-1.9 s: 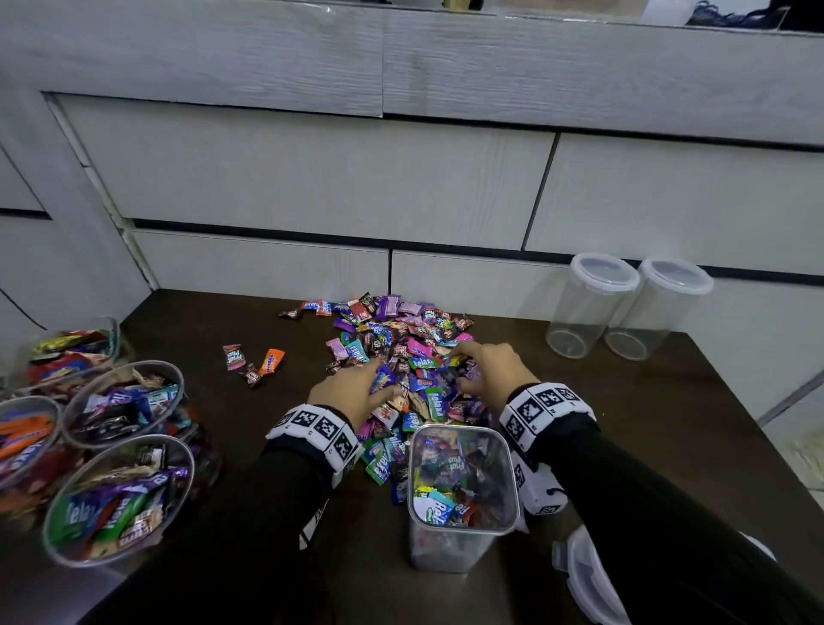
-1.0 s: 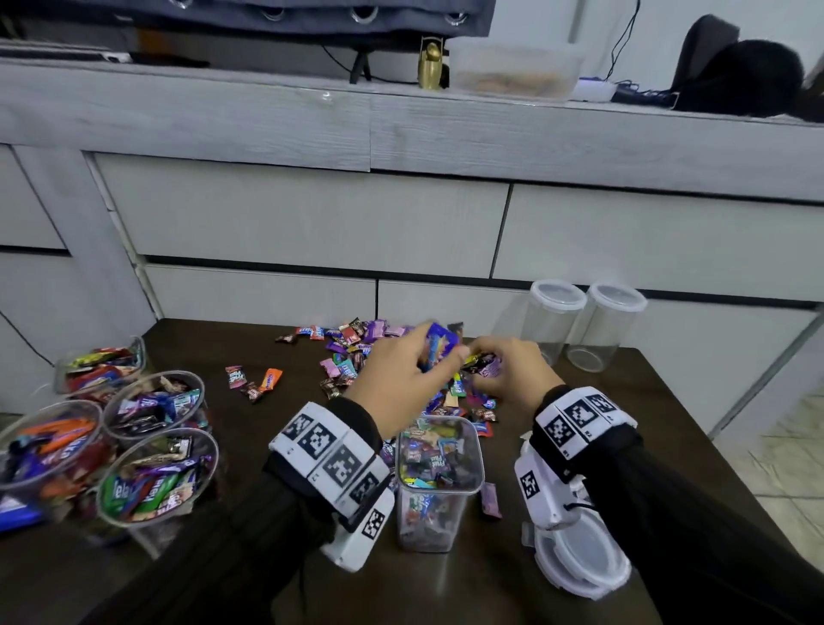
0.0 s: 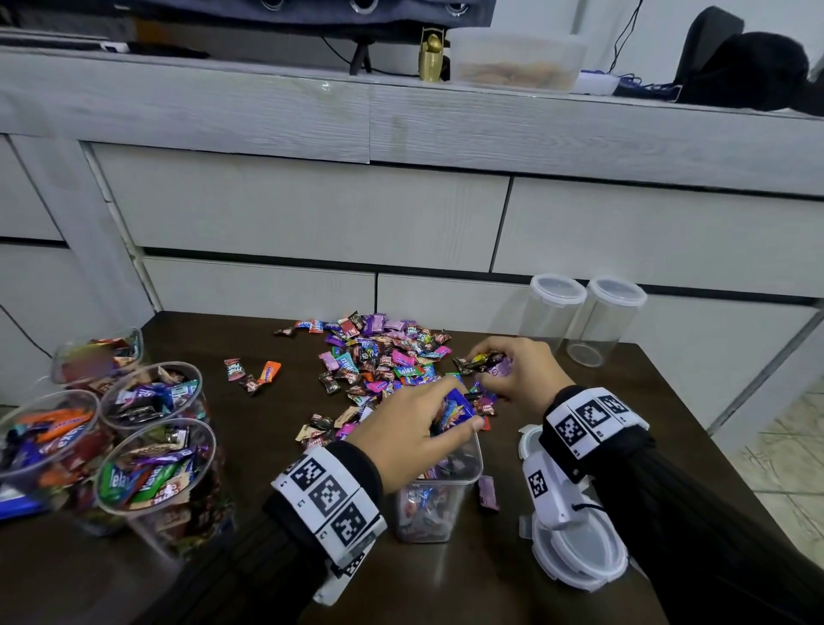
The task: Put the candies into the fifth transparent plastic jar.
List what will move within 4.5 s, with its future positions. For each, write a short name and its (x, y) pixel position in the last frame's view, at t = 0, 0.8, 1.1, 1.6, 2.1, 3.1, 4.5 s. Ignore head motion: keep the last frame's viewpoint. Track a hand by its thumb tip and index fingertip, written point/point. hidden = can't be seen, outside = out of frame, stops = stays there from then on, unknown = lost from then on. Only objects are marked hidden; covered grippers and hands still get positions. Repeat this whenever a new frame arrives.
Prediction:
handful of candies with blue wrapper: (452, 411) (449, 431) (447, 436) (432, 444) (432, 444) hidden hidden
handful of purple and yellow candies: (487, 365) (489, 365) (491, 365) (493, 362) (442, 375) (436, 444) (432, 461)
left hand: (484, 414)/(464, 396) (480, 442)/(462, 426) (476, 445)/(463, 425) (461, 455)/(455, 412) (447, 493)/(432, 387) (447, 496)/(437, 391) (389, 448)/(362, 381)
right hand: (478, 378)/(468, 361) (479, 378)/(469, 362) (478, 379)/(470, 362) (480, 376)/(470, 359) (427, 388)/(417, 364) (415, 455)/(407, 446) (422, 425)/(438, 369)

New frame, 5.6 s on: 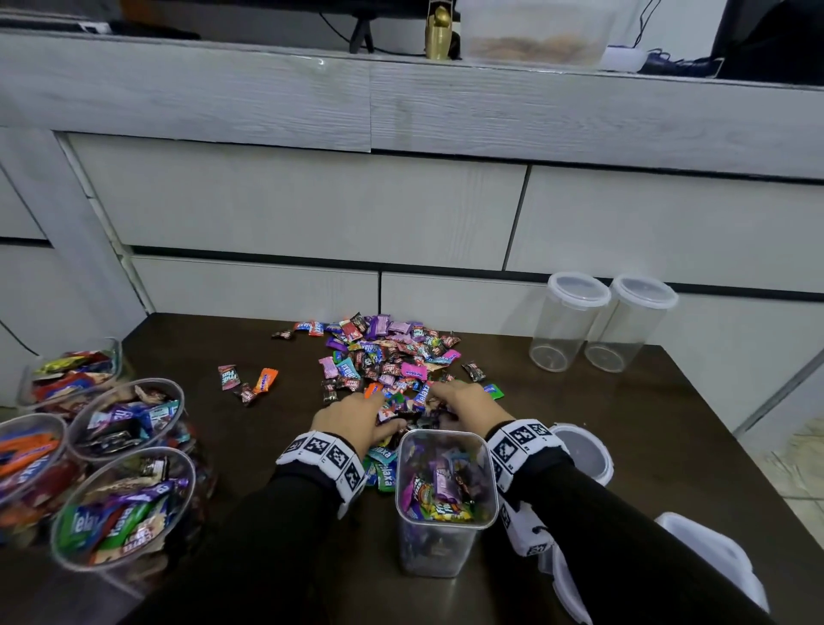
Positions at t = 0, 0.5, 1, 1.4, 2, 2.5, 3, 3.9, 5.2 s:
handful of mixed wrapped candies: (384, 411) (407, 359) (432, 394) (440, 439) (457, 413) (476, 463) (448, 497) hidden hidden
handful of dark wrapped candies: (442, 399) (474, 385) (479, 379) (484, 379) (488, 379) (493, 381) (491, 378) (454, 447) (437, 495)
left hand: (403, 417)/(375, 402) (438, 354)/(405, 374) (469, 403)/(425, 409) (463, 472)/(437, 433) (501, 416)/(464, 426) (512, 479)/(496, 452) (503, 475)/(486, 427) (460, 536)/(455, 432) (452, 552)/(444, 428)
right hand: (444, 419)/(429, 397) (464, 397)/(456, 375) (471, 393)/(463, 368) (476, 394)/(467, 367) (480, 396)/(471, 372) (489, 398)/(478, 374) (490, 391)/(481, 368) (422, 454)/(422, 426) (490, 423)/(499, 387)

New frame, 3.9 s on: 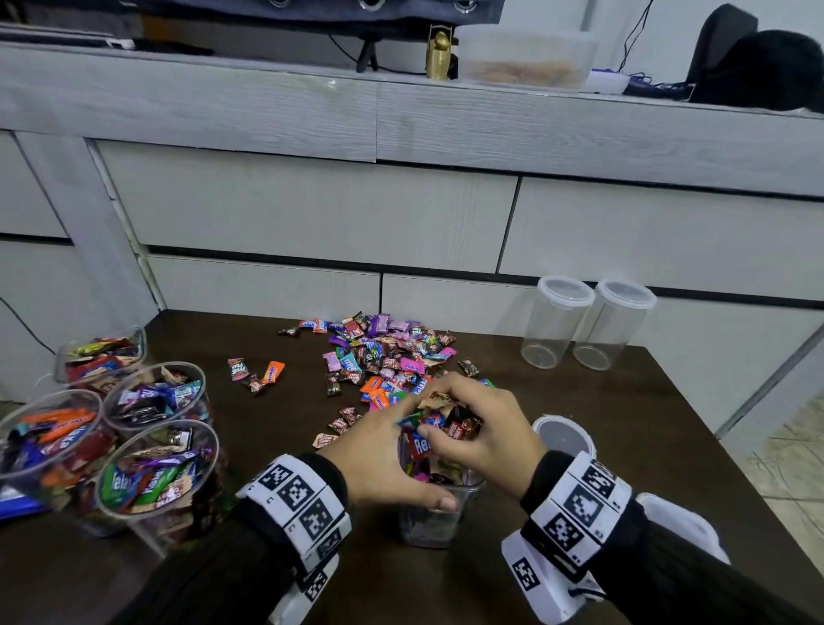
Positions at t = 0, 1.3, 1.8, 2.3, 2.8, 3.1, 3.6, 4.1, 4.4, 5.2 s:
square clear plastic jar: (434, 490) (433, 478) (435, 476) (435, 473) (436, 471) (435, 473) (434, 477) (433, 490) (433, 488) (434, 481)
handful of dark wrapped candies: (449, 421) (433, 465) (433, 465) (433, 465) (433, 465) (433, 465) (433, 465) hidden hidden hidden
handful of green and blue candies: hidden hidden hidden hidden (421, 403) (419, 407) (450, 346) (432, 397) (437, 407) (444, 421)
left hand: (453, 499)/(450, 410) (447, 512)/(440, 408) (450, 509)/(439, 409) (455, 503)/(441, 409) (454, 503)/(442, 409) (453, 500)/(442, 409) (454, 504)/(439, 412) (452, 501)/(439, 421) (450, 498)/(436, 393) (449, 494)/(436, 403)
right hand: (421, 427)/(421, 402) (482, 407)/(491, 375) (451, 426)/(464, 413) (397, 420)/(397, 370) (401, 430)/(392, 413) (410, 420)/(406, 417) (429, 350)/(432, 343) (405, 399)/(400, 385) (410, 409)/(404, 394) (416, 445)/(412, 408)

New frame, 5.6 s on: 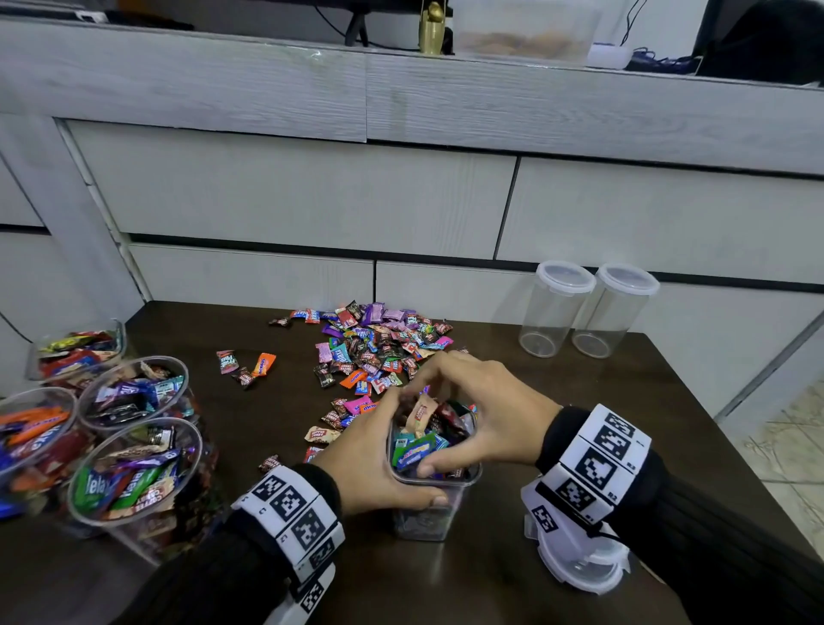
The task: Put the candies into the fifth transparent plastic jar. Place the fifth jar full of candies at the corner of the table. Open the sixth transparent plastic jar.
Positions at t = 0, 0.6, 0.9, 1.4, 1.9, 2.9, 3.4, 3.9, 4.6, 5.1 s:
square clear plastic jar: (430, 475) (430, 477) (430, 477) (430, 477) (427, 479) (683, 419) (707, 413) stops
round clear plastic jar: (551, 312) (551, 312) (551, 312) (551, 312) (551, 312) (551, 312) (551, 312) (539, 323) (468, 400) (421, 505)
round clip-on plastic lid: (565, 277) (565, 277) (565, 277) (565, 277) (565, 277) (565, 277) (565, 277) (552, 276) (481, 344) (429, 451)
handful of green and blue candies: (430, 432) (428, 450) (428, 450) (428, 450) (423, 453) (689, 374) hidden hidden hidden hidden
left hand: (447, 495)/(431, 390) (444, 494)/(428, 398) (445, 496)/(430, 401) (447, 496)/(429, 401) (409, 535)/(423, 430) (410, 532)/(413, 461) (415, 484)/(411, 451) (406, 481)/(411, 442) (454, 474)/(424, 364) (446, 529)/(451, 428)
right hand: (419, 466)/(413, 394) (442, 422)/(416, 406) (446, 413)/(424, 408) (450, 407)/(432, 407) (419, 497)/(404, 399) (665, 401)/(708, 362) (582, 292)/(613, 263) (526, 303)/(568, 274) (475, 391)/(491, 330) (420, 510)/(429, 429)

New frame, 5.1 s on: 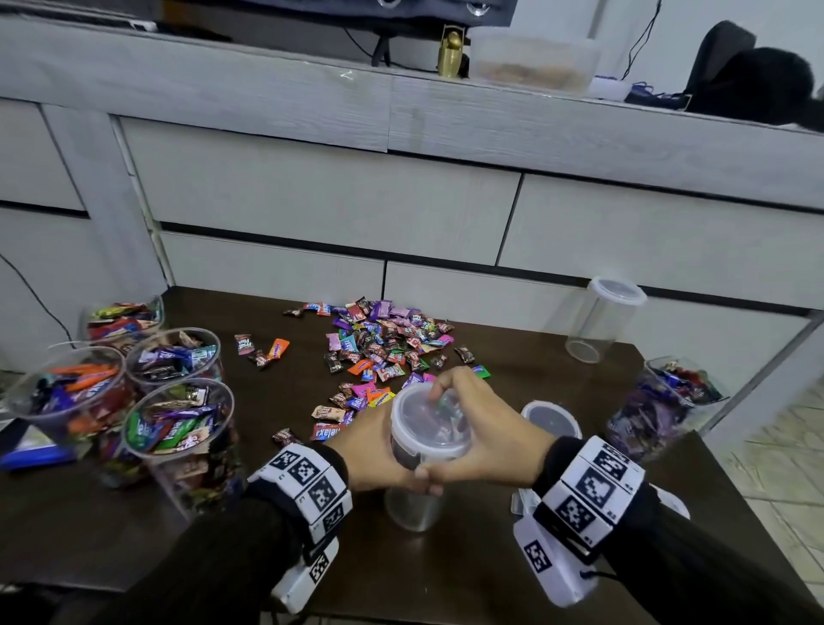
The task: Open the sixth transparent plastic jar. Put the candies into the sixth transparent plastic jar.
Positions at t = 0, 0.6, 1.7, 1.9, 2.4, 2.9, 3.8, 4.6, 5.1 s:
round clear plastic jar: (421, 469) (423, 474) (426, 461) (431, 466) (424, 458) (422, 461) (423, 450) (428, 467) (428, 467)
round clip-on plastic lid: (431, 420) (433, 430) (437, 414) (441, 418) (434, 411) (430, 414) (504, 336) (536, 421) (566, 425)
left hand: (442, 489)/(451, 404) (440, 496)/(439, 418) (450, 486)/(421, 397) (444, 479)/(428, 392) (437, 476)/(436, 404) (433, 476)/(434, 407) (437, 483)/(432, 402) (379, 400)/(355, 379) (385, 435)/(343, 390)
right hand: (421, 469)/(432, 402) (414, 371)/(434, 396) (418, 399)/(452, 389) (429, 407)/(430, 391) (430, 362)/(454, 397) (423, 365)/(453, 405) (479, 339)/(502, 315) (495, 431)/(530, 376) (449, 402)/(464, 386)

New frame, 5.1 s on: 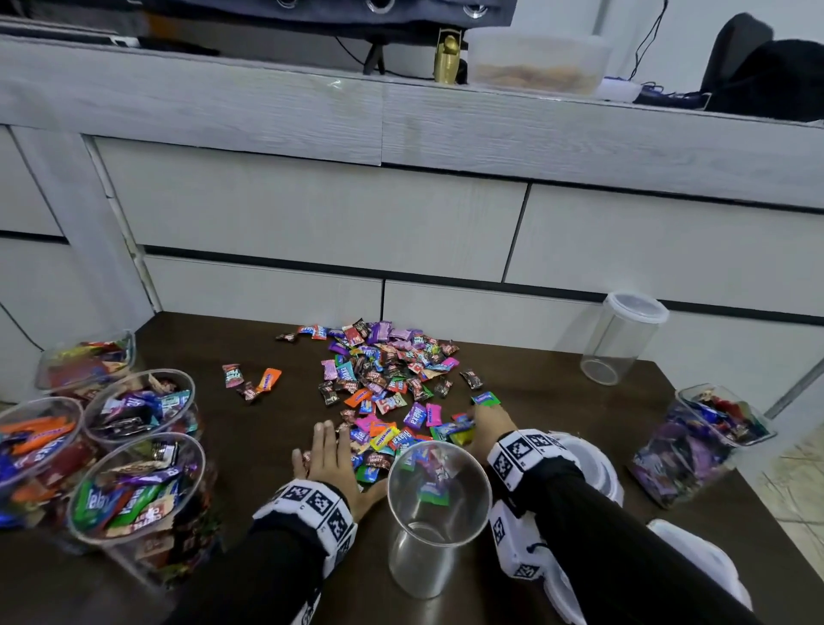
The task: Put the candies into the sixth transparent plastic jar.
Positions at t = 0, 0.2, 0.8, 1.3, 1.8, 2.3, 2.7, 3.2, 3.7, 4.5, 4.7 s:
handful of colorful wrapped candies: hidden hidden hidden (386, 393) (384, 375) (426, 375) (437, 451) (450, 489) (417, 570) (417, 584) (416, 578)
handful of candies with orange wrapper: hidden hidden hidden (432, 393) (465, 366) (477, 374) (485, 386) (480, 385) (483, 380) (474, 352) (442, 423)
left hand: (386, 476)/(339, 424) (392, 455)/(353, 404) (394, 434)/(388, 355) (394, 420)/(384, 380) (399, 381)/(381, 355) (451, 383)/(441, 356) (465, 473)/(458, 442) (456, 503)/(458, 450) (484, 487)/(468, 443) (453, 583)/(460, 425) (454, 564)/(439, 418)
right hand: (456, 436)/(472, 417) (433, 439)/(457, 396) (403, 421)/(393, 351) (433, 402)/(427, 382) (459, 375)/(459, 371) (466, 384)/(471, 377) (472, 396)/(472, 388) (467, 395)/(469, 390) (469, 391)/(470, 383) (455, 369)/(455, 352) (421, 440)/(414, 412)

